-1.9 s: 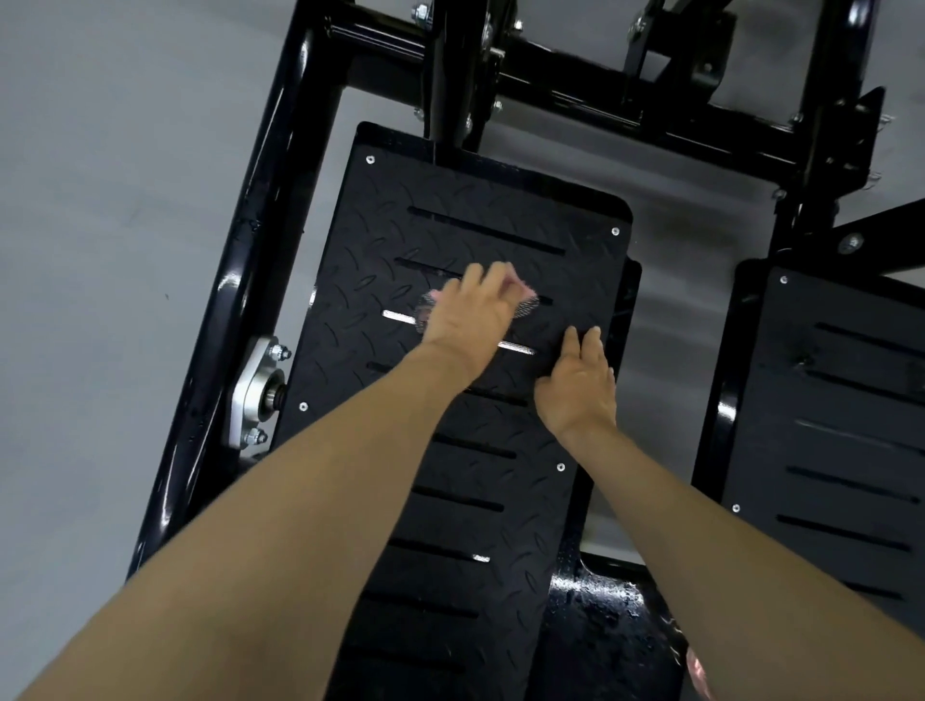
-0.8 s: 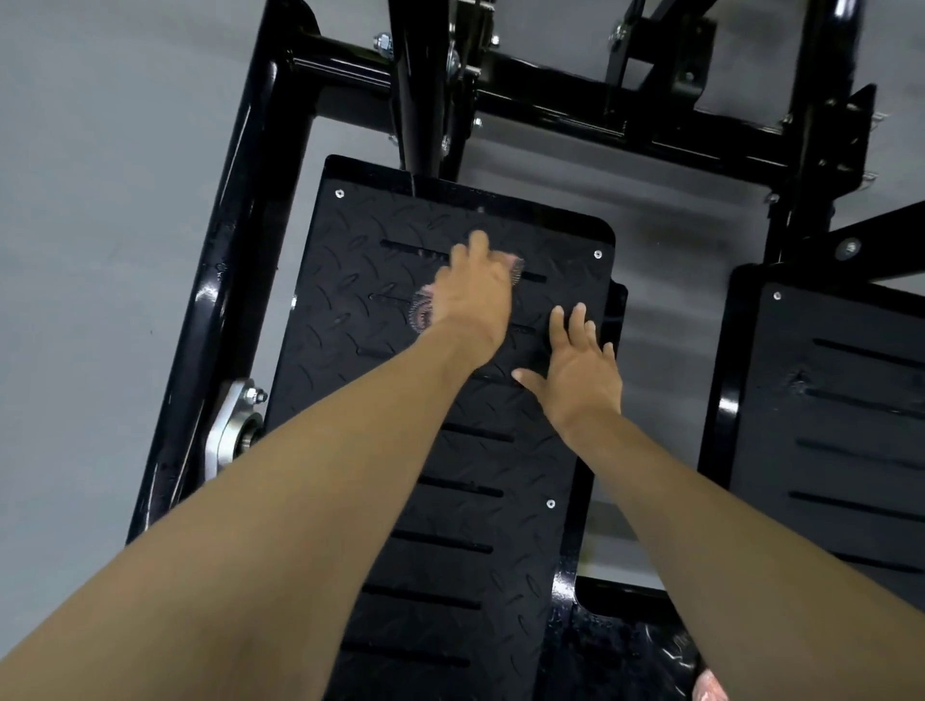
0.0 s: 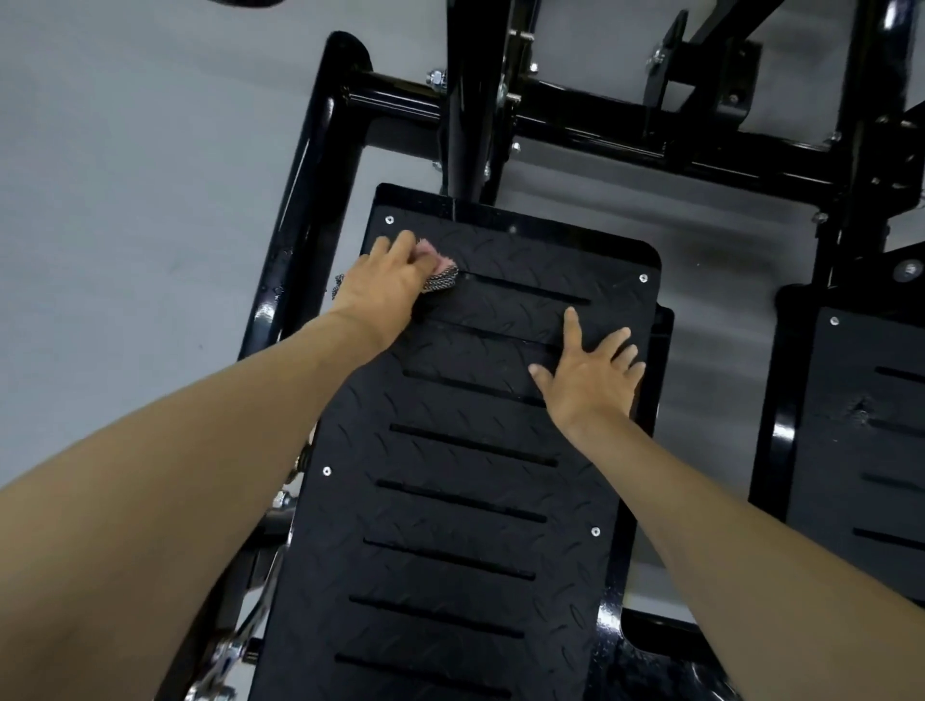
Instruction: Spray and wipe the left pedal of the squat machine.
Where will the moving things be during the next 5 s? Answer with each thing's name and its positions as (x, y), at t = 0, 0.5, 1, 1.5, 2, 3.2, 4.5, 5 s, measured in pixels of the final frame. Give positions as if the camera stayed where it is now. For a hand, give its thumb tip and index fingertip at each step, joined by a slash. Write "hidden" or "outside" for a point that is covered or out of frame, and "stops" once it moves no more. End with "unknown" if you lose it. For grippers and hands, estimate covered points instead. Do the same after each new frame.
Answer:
pink cleaning cloth with mesh backing: (416, 270) (391, 187) (362, 256) (335, 363) (307, 466) outside (608, 655) outside
left hand: (388, 292)/(428, 243) (366, 225)/(396, 172) (330, 285)/(362, 251) (306, 400)/(337, 354) (283, 505)/(307, 446) outside outside/(613, 644) outside
right hand: (535, 361)/(577, 305) (455, 349)/(473, 304) (456, 360)/(473, 302) (439, 468)/(459, 397) (363, 662)/(371, 574) outside outside outside

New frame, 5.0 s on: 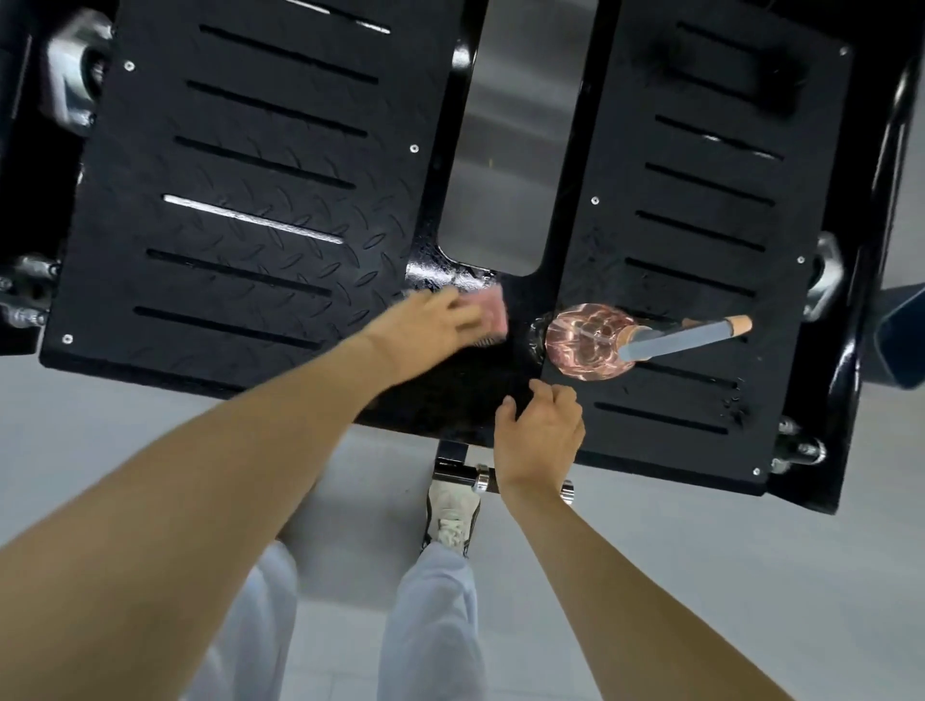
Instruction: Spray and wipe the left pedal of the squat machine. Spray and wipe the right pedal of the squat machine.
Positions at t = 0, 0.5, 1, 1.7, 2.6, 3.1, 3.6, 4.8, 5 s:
pink cleaning cloth with mesh backing: (477, 315) (503, 307) (504, 371) (442, 353) (532, 483) (632, 512) (765, 489) (775, 302) (763, 280)
pink spray bottle with grey nozzle: (604, 343) (604, 328) (616, 360) (595, 385) (601, 389) (603, 403) (876, 374) (848, 216) (831, 187)
left hand: (433, 332)/(500, 307) (466, 321)/(528, 300) (463, 375)/(543, 373) (399, 380)/(470, 344) (518, 508)/(548, 448) (673, 413)/(645, 386) outside outside outside
right hand: (515, 395)/(542, 374) (563, 315)/(644, 311) (634, 337)/(651, 337) (613, 366)/(642, 358) (537, 436)/(527, 458) (655, 473)/(639, 491) (793, 475)/(780, 439) (872, 192)/(783, 199) (836, 194)/(764, 201)

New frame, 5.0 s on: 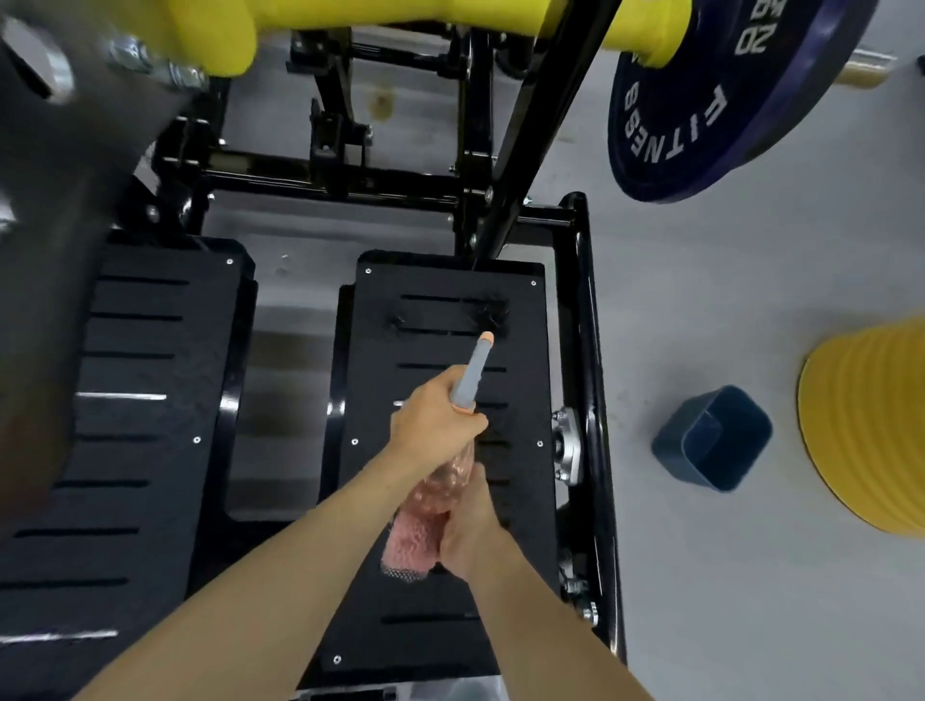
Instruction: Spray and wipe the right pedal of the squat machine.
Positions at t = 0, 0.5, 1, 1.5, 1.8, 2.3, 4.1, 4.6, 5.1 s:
pink cleaning cloth with mesh backing: (415, 538) (512, 443) (506, 491) (504, 583) (472, 591) (488, 658) outside outside outside
pink spray bottle with grey nozzle: (448, 458) (434, 361) (475, 420) (454, 518) (367, 546) (372, 639) outside outside (226, 651)
left hand: (476, 417)/(484, 382) (447, 325)/(445, 311) (491, 389)/(487, 374) (465, 469)/(462, 452) (390, 495)/(385, 480) (410, 571)/(414, 561) outside (289, 634)/(280, 647) (275, 588)/(233, 559)
right hand: (467, 452)/(413, 470) (500, 414)/(497, 421) (492, 465)/(494, 470) (496, 549)/(497, 555) (458, 565)/(463, 567) (499, 612)/(502, 603) outside unknown

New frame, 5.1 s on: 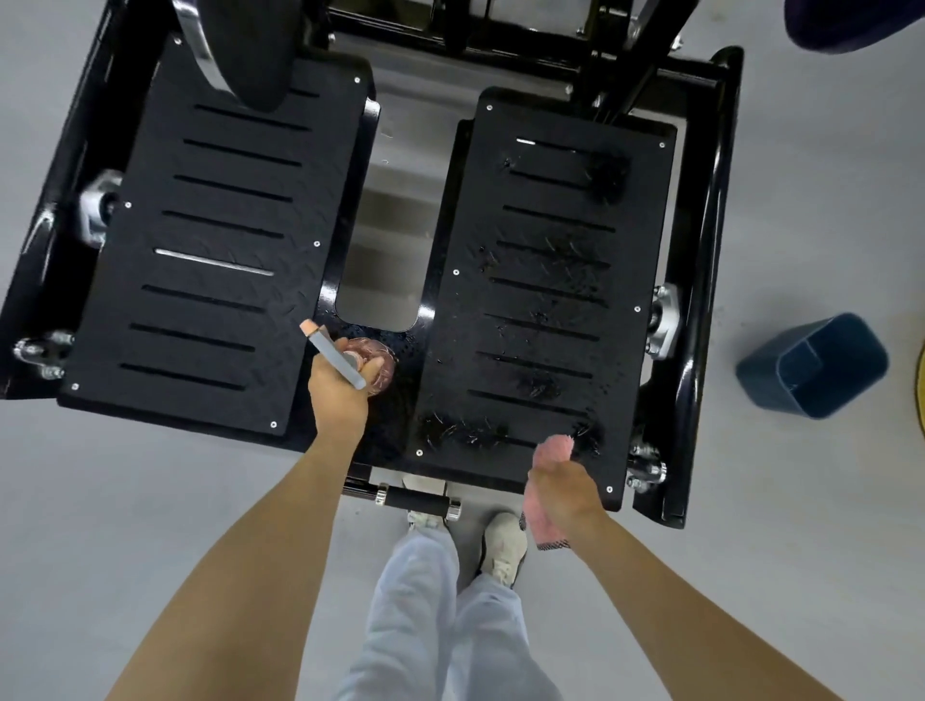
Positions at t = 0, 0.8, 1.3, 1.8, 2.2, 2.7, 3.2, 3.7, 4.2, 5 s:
pink cleaning cloth with mesh backing: (545, 494) (550, 389) (543, 287) (519, 244) (541, 146) (527, 85) (528, 109) (563, 114) (645, 134) (542, 112)
pink spray bottle with grey nozzle: (358, 366) (343, 332) (343, 332) (343, 332) hidden hidden hidden hidden hidden hidden
left hand: (384, 361)/(352, 329) (563, 342)/(537, 389) (541, 252)/(528, 252) (527, 219)/(521, 211) (539, 140)/(534, 154) (526, 89)/(524, 84) (530, 124)/(553, 84) (559, 132)/(593, 87) (662, 148)/(692, 114) (548, 137)/(584, 83)
right hand: (543, 473)/(545, 485) (554, 375)/(588, 348) (567, 283)/(569, 270) (599, 241)/(589, 252) (633, 206)/(624, 205) (628, 170)/(648, 146) (629, 170)/(656, 139) (638, 176)/(667, 148) (680, 182)/(675, 170) (603, 166)/(626, 127)

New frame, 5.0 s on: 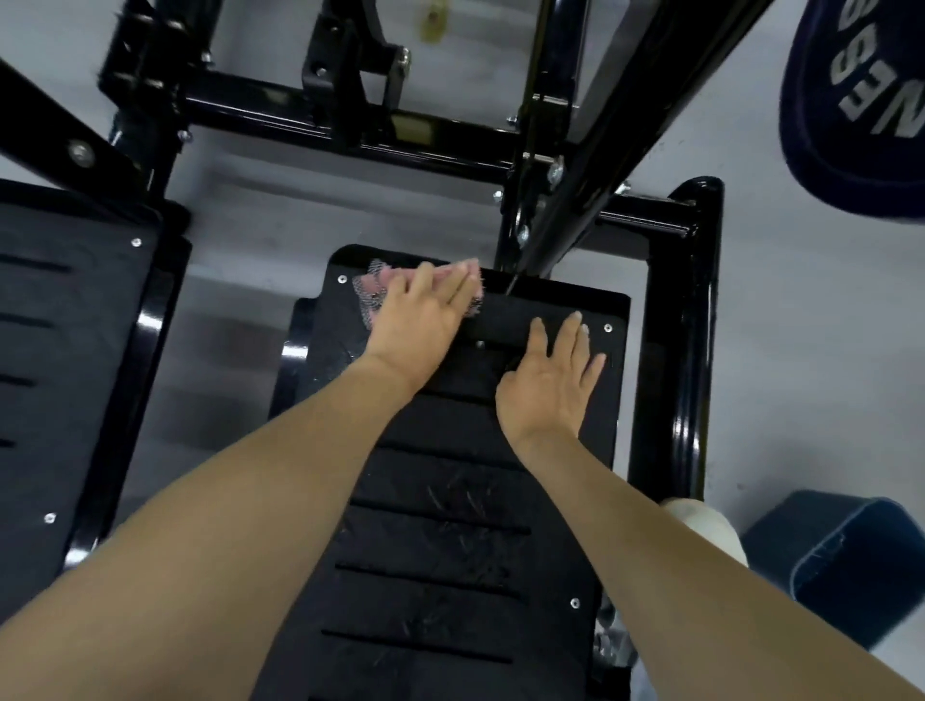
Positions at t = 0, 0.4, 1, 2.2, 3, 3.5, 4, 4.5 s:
pink cleaning cloth with mesh backing: (418, 290) (316, 293) (358, 334) (452, 324) (553, 324) (556, 362) (545, 414) (511, 412)
left hand: (433, 321)/(477, 251) (335, 315)/(346, 241) (383, 364)/(416, 299) (459, 358)/(493, 290) (549, 354)/(602, 300) (553, 399)/(606, 357) (556, 446)/(607, 402) (514, 441)/(569, 399)
right hand: (514, 370)/(548, 310) (486, 363)/(512, 306) (485, 365)/(510, 315) (521, 422)/(590, 365) (603, 420)/(606, 381) (625, 448)/(619, 425) (621, 451)/(637, 414) (582, 443)/(613, 401)

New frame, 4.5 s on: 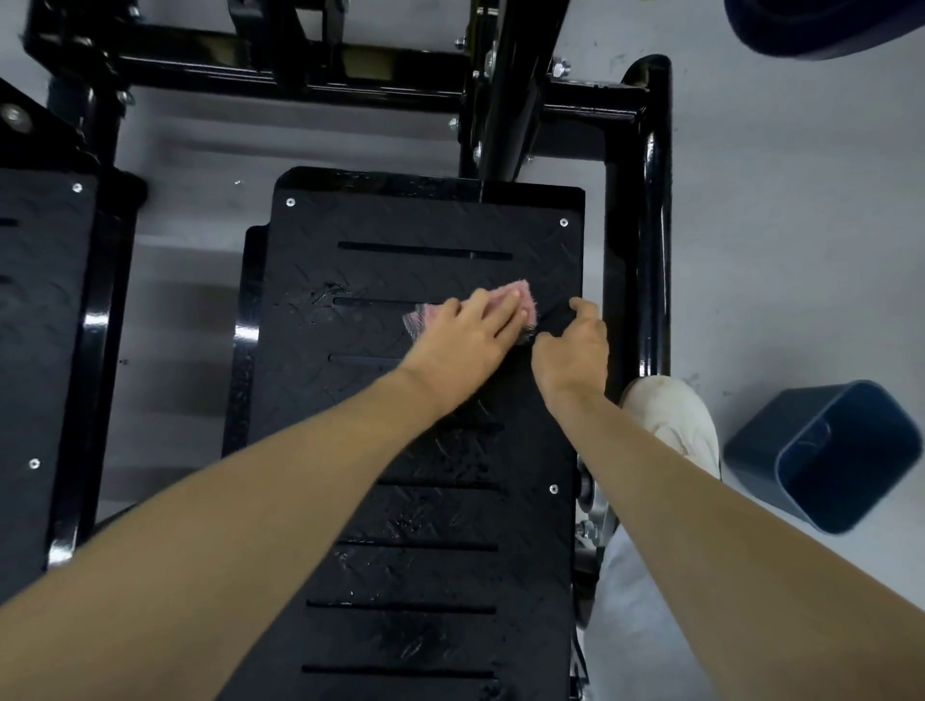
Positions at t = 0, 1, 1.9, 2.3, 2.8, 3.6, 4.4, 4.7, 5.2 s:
pink cleaning cloth with mesh backing: (474, 314) (289, 282) (270, 337) (328, 322) (363, 338) (437, 320) (512, 321) (508, 380) (439, 384)
left hand: (480, 342)/(529, 292) (274, 328)/(313, 253) (282, 375)/(281, 301) (315, 372)/(349, 296) (373, 370)/(396, 295) (451, 347)/(489, 284) (528, 349)/(565, 296) (502, 408)/(562, 373) (437, 408)/(497, 368)
right hand: (548, 336)/(576, 294) (474, 345)/(518, 293) (472, 352)/(518, 304) (483, 359)/(527, 315) (513, 374)/(536, 327) (557, 362)/(553, 338) (630, 315)/(605, 319) (614, 321)/(593, 325) (560, 330)/(552, 333)

